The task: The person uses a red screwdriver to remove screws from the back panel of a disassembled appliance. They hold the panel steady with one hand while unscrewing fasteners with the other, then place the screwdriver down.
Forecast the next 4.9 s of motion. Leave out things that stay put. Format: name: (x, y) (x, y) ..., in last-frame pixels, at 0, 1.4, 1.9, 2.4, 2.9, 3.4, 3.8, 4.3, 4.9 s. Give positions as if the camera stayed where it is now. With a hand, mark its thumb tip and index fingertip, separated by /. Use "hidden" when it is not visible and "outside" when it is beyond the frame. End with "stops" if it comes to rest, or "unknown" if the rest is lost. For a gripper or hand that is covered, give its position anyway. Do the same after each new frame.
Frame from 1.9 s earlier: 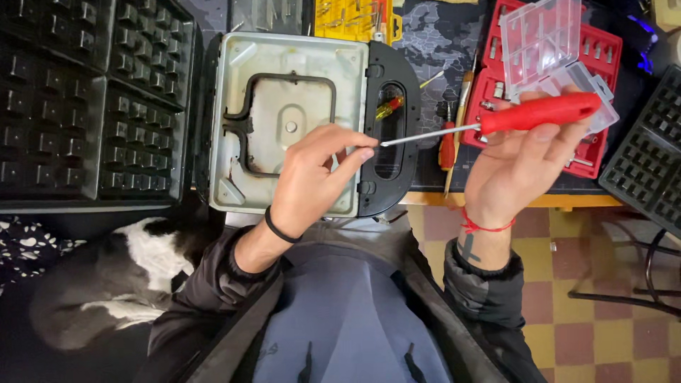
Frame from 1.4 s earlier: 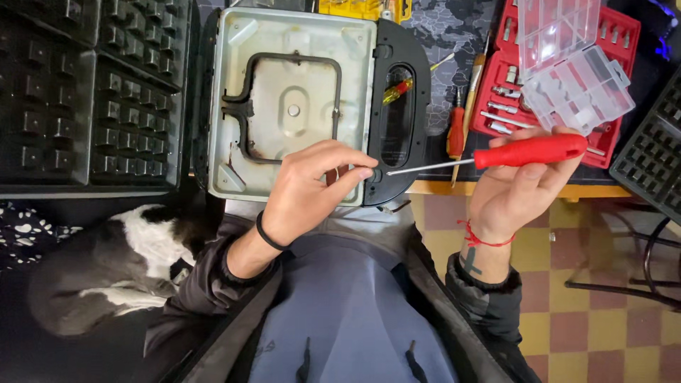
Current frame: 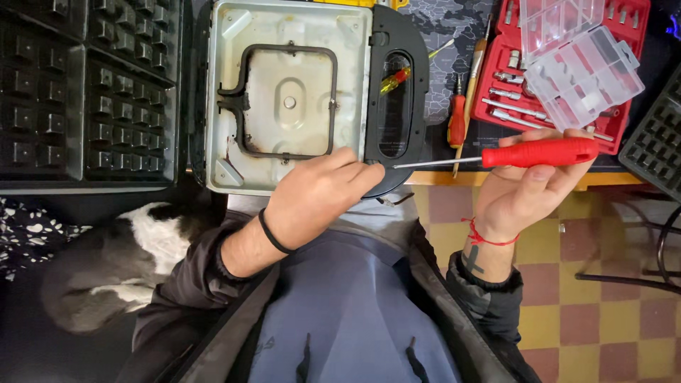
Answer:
red-handled screwdriver: (515, 155) (471, 155) (457, 157) (417, 155) (428, 177) (409, 169) (409, 170) (403, 157) (412, 159)
small metal screw: (395, 166) (376, 175) (371, 176) hidden hidden hidden hidden hidden hidden
left hand: (346, 172)/(360, 183) (370, 212)/(369, 168) (372, 202)/(368, 170) (373, 199)/(370, 172) (372, 203)/(369, 164) (365, 206)/(370, 162) stops
right hand: (551, 166)/(576, 134) (491, 172)/(526, 120) (477, 168)/(513, 120) (408, 170)/(447, 114) (409, 198)/(480, 170) (407, 185)/(440, 159) (423, 197)/(449, 165) (419, 159)/(428, 127) (426, 206)/(436, 155)

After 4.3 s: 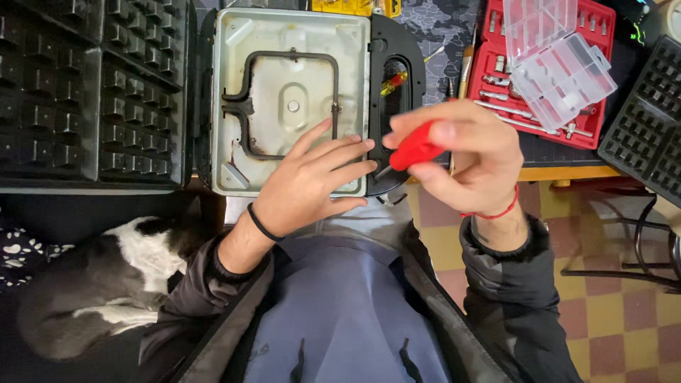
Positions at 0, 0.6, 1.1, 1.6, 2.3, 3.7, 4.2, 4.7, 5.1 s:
red-handled screwdriver: (413, 150) (421, 151) (411, 149) (405, 156) (414, 155) (408, 149) (406, 173) (402, 157) (411, 156)
right hand: (426, 153)/(437, 119) (436, 195)/(444, 146) (414, 158)/(427, 127) (376, 184)/(412, 135) (395, 172)/(429, 136) (419, 161)/(437, 134) (398, 184)/(416, 163) (384, 181)/(416, 148) (390, 186)/(426, 154)

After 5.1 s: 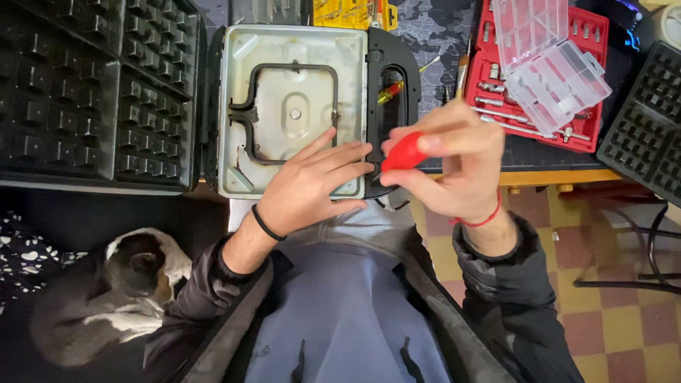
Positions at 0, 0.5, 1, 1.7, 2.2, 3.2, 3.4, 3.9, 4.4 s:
red-handled screwdriver: (402, 154) (404, 161) (395, 166) (401, 174) (405, 172) (405, 163) (404, 162) (402, 167) (503, 128)
right hand: (384, 185)/(414, 152) (387, 187)/(417, 153) (392, 172)/(378, 161) (381, 194)/(391, 156) (417, 176)/(396, 160) (404, 179)/(408, 119) (426, 166)/(398, 142) (398, 177)/(390, 157) (545, 133)/(575, 80)

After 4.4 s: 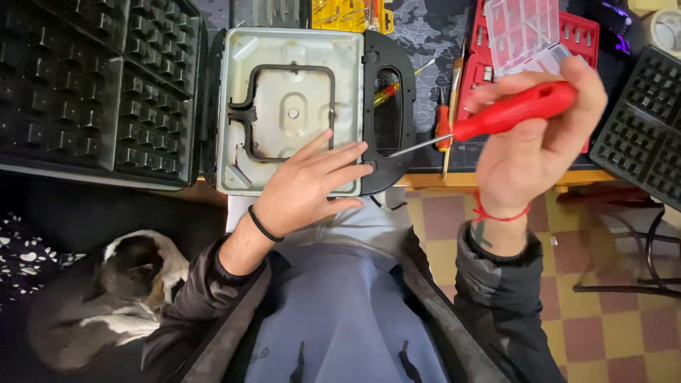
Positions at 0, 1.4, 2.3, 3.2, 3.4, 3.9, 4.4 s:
red-handled screwdriver: (492, 119) (654, 126) (644, 97) (506, 83) (508, 92) (500, 102) (486, 108)
small metal screw: hidden (562, 99) (517, 85) (380, 112) (375, 111) (375, 121) (367, 115)
left hand: (359, 208)/(367, 168) (381, 131)/(386, 122) (389, 128)/(393, 114) (374, 118)/(381, 111) (369, 116)/(381, 103) (370, 126)/(371, 124) (364, 122)/(362, 121)
right hand: (532, 123)/(560, 71) outside outside (561, 77)/(565, 49) (565, 89)/(579, 58) (558, 101)/(571, 71) (521, 126)/(537, 87)

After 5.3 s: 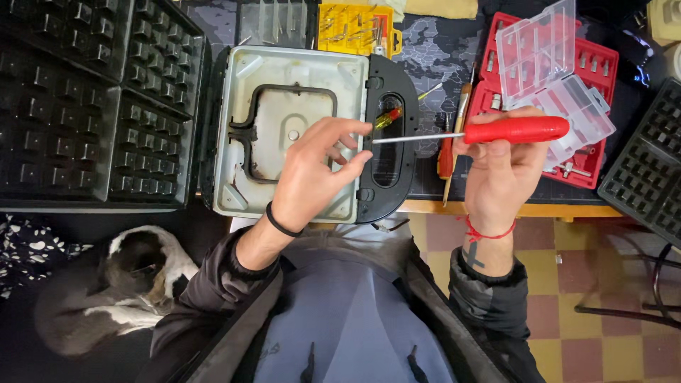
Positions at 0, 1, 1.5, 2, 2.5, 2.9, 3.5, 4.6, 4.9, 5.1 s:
red-handled screwdriver: (492, 132) (470, 37) (451, 26) (441, 4) outside outside outside outside outside outside
small metal screw: (375, 141) (382, 61) (375, 60) (374, 59) hidden hidden hidden hidden hidden hidden
left hand: (363, 154)/(368, 138) (372, 185)/(374, 153) stops
right hand: (498, 137)/(511, 116) (459, 42)/(487, 21) (440, 32)/(466, 5) (427, 10)/outside outside (404, 8)/outside (395, 26)/outside (389, 5)/outside outside outside

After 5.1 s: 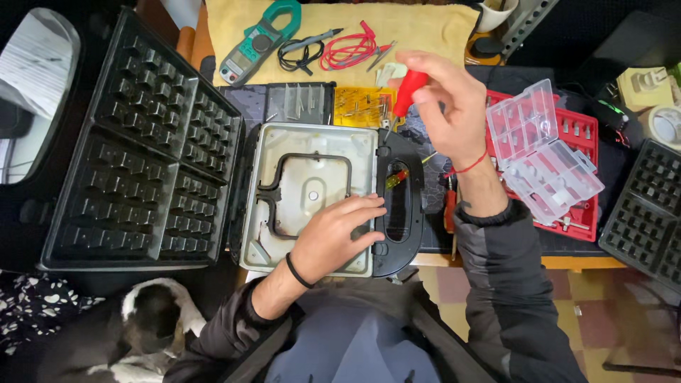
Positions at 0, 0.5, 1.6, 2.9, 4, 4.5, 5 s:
red-handled screwdriver: (406, 94) (405, 89) (404, 91) (392, 99) stops
right hand: (423, 89)/(407, 66) (397, 95)/(417, 61) (401, 95)/(419, 74) (373, 116)/(398, 87) (418, 80)/(411, 71) (409, 90)/(402, 62) (397, 97)/(403, 70)

